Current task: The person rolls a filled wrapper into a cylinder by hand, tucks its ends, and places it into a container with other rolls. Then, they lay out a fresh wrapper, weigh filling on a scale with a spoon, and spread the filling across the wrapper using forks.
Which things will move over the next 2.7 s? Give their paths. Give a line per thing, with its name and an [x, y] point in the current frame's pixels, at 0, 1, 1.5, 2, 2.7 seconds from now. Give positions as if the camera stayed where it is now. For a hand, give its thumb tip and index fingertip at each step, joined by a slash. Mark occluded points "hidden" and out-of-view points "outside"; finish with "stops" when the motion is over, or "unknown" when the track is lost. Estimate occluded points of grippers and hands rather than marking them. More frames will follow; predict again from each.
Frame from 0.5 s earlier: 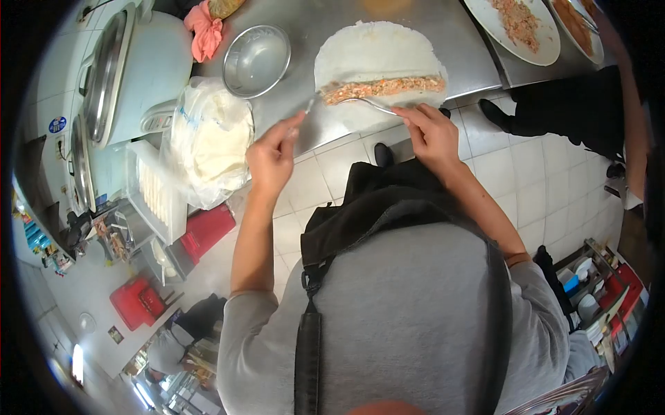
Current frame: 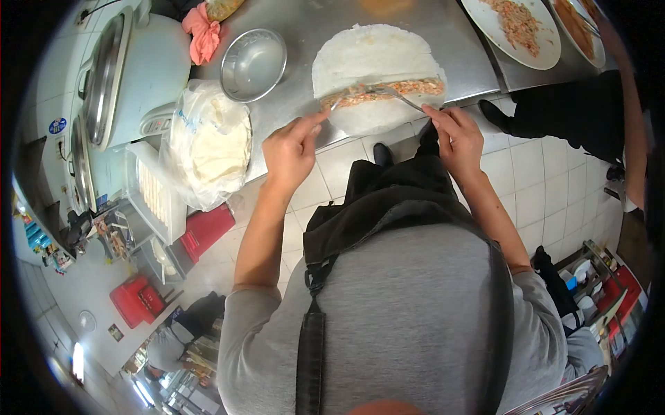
metal spoon: [346, 94] [352, 90] [375, 98] [351, 85] [350, 95]
metal fork: [397, 95] [395, 99] [394, 96] [412, 96] [385, 101]
left hand: [313, 125]/[323, 110] [321, 121]/[332, 106] [340, 130]/[359, 110] [319, 125]/[328, 107] [324, 133]/[330, 115]
right hand: [438, 121]/[426, 104] [432, 135]/[422, 113] [426, 149]/[414, 116] [448, 136]/[435, 108] [433, 122]/[415, 105]

